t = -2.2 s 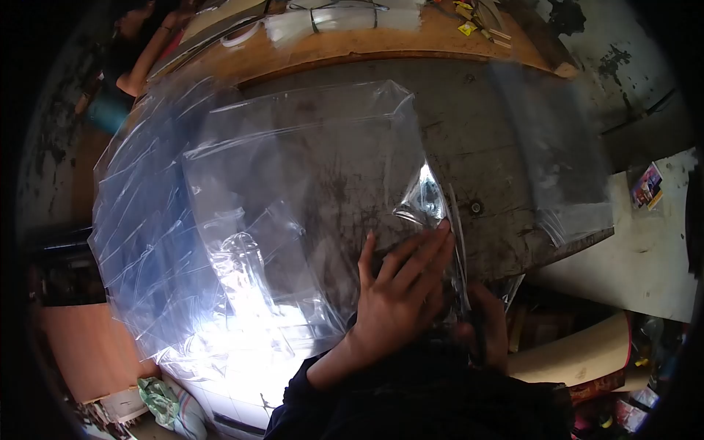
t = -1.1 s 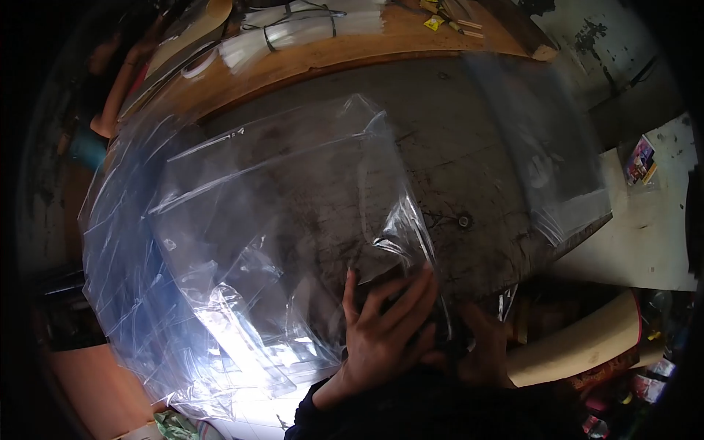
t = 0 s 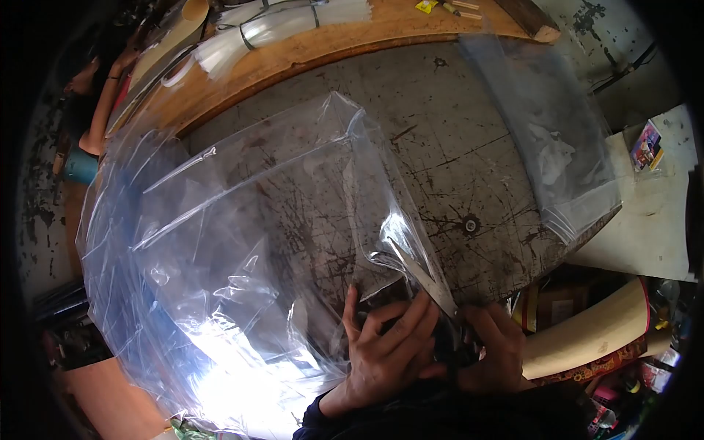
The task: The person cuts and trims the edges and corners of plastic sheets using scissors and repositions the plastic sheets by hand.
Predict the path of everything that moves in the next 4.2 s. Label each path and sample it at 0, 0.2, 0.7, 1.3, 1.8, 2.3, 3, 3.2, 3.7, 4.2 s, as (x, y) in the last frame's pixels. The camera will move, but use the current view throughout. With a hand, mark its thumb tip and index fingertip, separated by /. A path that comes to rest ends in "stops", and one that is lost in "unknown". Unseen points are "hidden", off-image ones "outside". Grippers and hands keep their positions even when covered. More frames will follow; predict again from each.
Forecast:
black-handled scissors: (445, 302) (446, 302) (445, 303) (448, 293) (451, 292) (502, 229) (482, 216) stops
left hand: (439, 344)/(428, 307) (440, 344)/(429, 306) (446, 353)/(432, 313) (446, 350)/(435, 307) (448, 349)/(437, 303) (446, 342)/(412, 291) (462, 317)/(408, 272) (443, 301)/(411, 268) (417, 299)/(411, 278) (419, 300)/(411, 287)
right hand: (418, 378)/(459, 319) (437, 361)/(457, 316) (449, 354)/(459, 311) (429, 358)/(463, 301) (430, 357)/(468, 299) (501, 279)/(531, 236) (434, 282)/(428, 248) (437, 293)/(432, 271) (441, 281)/(437, 275) (431, 279)/(427, 273)

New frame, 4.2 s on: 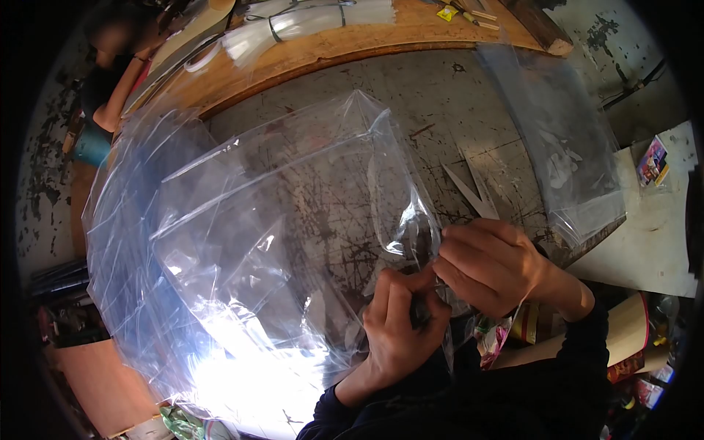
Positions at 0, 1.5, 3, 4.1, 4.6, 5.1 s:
clear plastic sheet cover: (304, 233) (311, 227) (319, 259) (462, 249) (454, 250) (452, 251)
left hand: (430, 290)/(423, 276) (437, 293)/(431, 283) (479, 330)/(459, 282) (367, 314)/(357, 293) (372, 359)/(369, 342) (402, 396)/(396, 384)
right hand: (444, 268)/(441, 260) (462, 255)/(458, 254) (406, 160)/(401, 160) (561, 134)/(570, 115) (401, 272)/(382, 272) (401, 266)/(399, 260)

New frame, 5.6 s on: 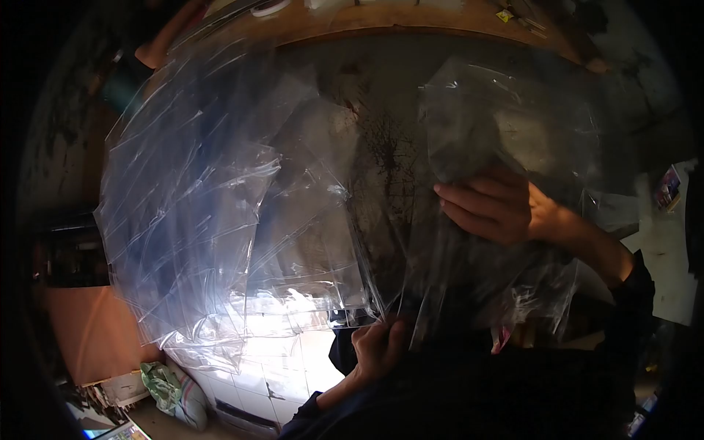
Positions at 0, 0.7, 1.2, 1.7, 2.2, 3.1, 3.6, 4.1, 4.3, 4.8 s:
clear plastic sheet cover: (506, 198) (500, 220) (518, 182) (591, 157) (584, 153) (587, 134) (587, 139) (583, 149) (580, 148) (586, 146)
left hand: (401, 320)/(407, 314) (402, 329)/(403, 328) (395, 339)/(398, 327) (414, 367)/(418, 344) (473, 349)/(487, 331) (554, 276)/(571, 261) (529, 254)/(543, 238) (494, 293)/(514, 272) (497, 309)/(517, 285) (498, 307)/(514, 284)
right hand: (457, 208)/(451, 204) (448, 108)/(419, 106) (562, 42)/(569, 49) (654, 195)/(651, 190) (645, 178)/(642, 180) (639, 116)/(635, 105) (596, 98)/(590, 94) (655, 230)/(642, 217) (649, 208)/(651, 209) (646, 172)/(662, 174)

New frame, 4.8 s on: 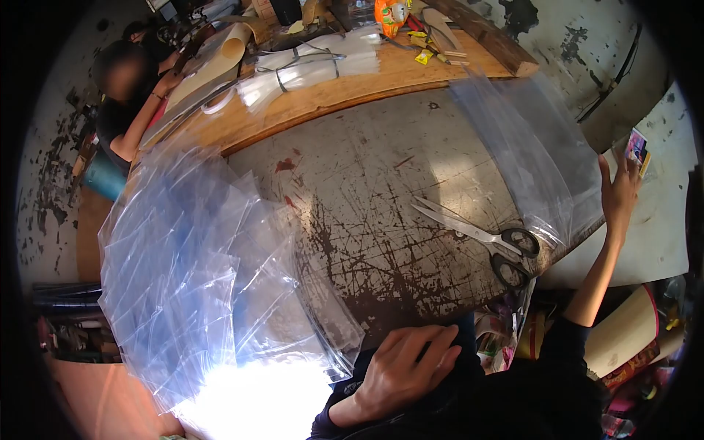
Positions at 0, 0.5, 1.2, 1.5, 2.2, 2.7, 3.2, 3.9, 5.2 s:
clear plastic sheet cover: hidden hidden hidden (206, 262) (203, 280) (363, 262) (365, 248) (364, 242) (364, 239)
left hand: (449, 349)/(454, 328) (448, 346)/(451, 328) (366, 350)/(364, 317) (199, 305)/(170, 280) (173, 324)/(163, 313) (409, 382)/(424, 364) (411, 364)/(432, 344) (412, 363)/(429, 343) (315, 337)/(278, 320)
right hand: (600, 158)/(618, 150) (470, 160)/(476, 114) stops

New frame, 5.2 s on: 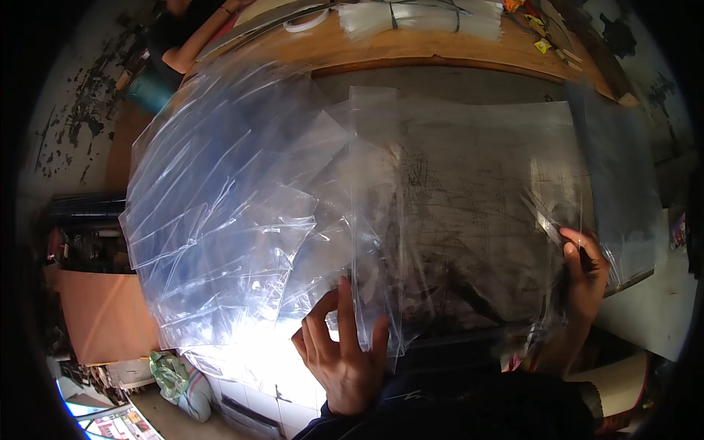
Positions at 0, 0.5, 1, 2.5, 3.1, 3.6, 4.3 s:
black-handled scissors: (553, 233) (553, 233) (553, 233) (553, 233) (553, 233) (553, 233) (566, 276)
clear plastic sheet cover: (462, 214) (461, 214) (460, 225) (507, 249) (454, 262) (482, 128) (422, 188)
left hand: (383, 311)/(347, 283) (385, 311)/(359, 291) (371, 321)/(324, 271) (436, 344)/(444, 309) (396, 419)/(324, 365) (493, 360)/(528, 311) (510, 308)/(517, 294)
right hand: (566, 245)/(563, 231) (569, 239)/(566, 228) (570, 239)/(568, 226) (459, 347)/(464, 333) outside/(398, 325) (523, 333)/(526, 268) (564, 327)/(583, 281)

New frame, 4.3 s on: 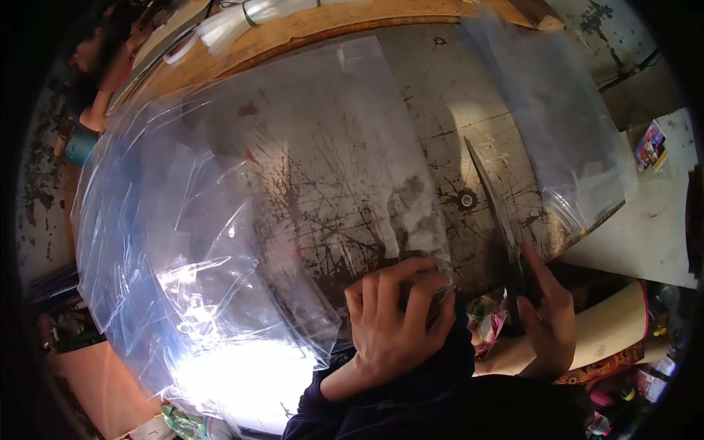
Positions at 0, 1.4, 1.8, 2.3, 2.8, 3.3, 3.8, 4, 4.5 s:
black-handled scissors: (509, 236) (472, 309) (472, 309) (474, 305) (473, 302) (471, 301) (473, 301) stops
clear plastic sheet cover: (292, 187) (300, 190) (296, 195) (299, 198) (297, 205) (297, 206) stops
left hand: (437, 294)/(435, 279) (448, 304)/(452, 293) (448, 307)/(450, 294) (447, 307)/(448, 291) (439, 306)/(446, 289) (447, 303)/(449, 289) (452, 304)/(452, 291) (453, 304)/(454, 292) (449, 302)/(450, 302)
right hand: (521, 297)/(529, 242) (441, 370)/(461, 324) (439, 371)/(462, 323) (447, 372)/(460, 326) (450, 367)/(461, 321) (451, 369)/(455, 313) (455, 369)/(458, 316) (451, 375)/(455, 318) (444, 373)/(461, 320)

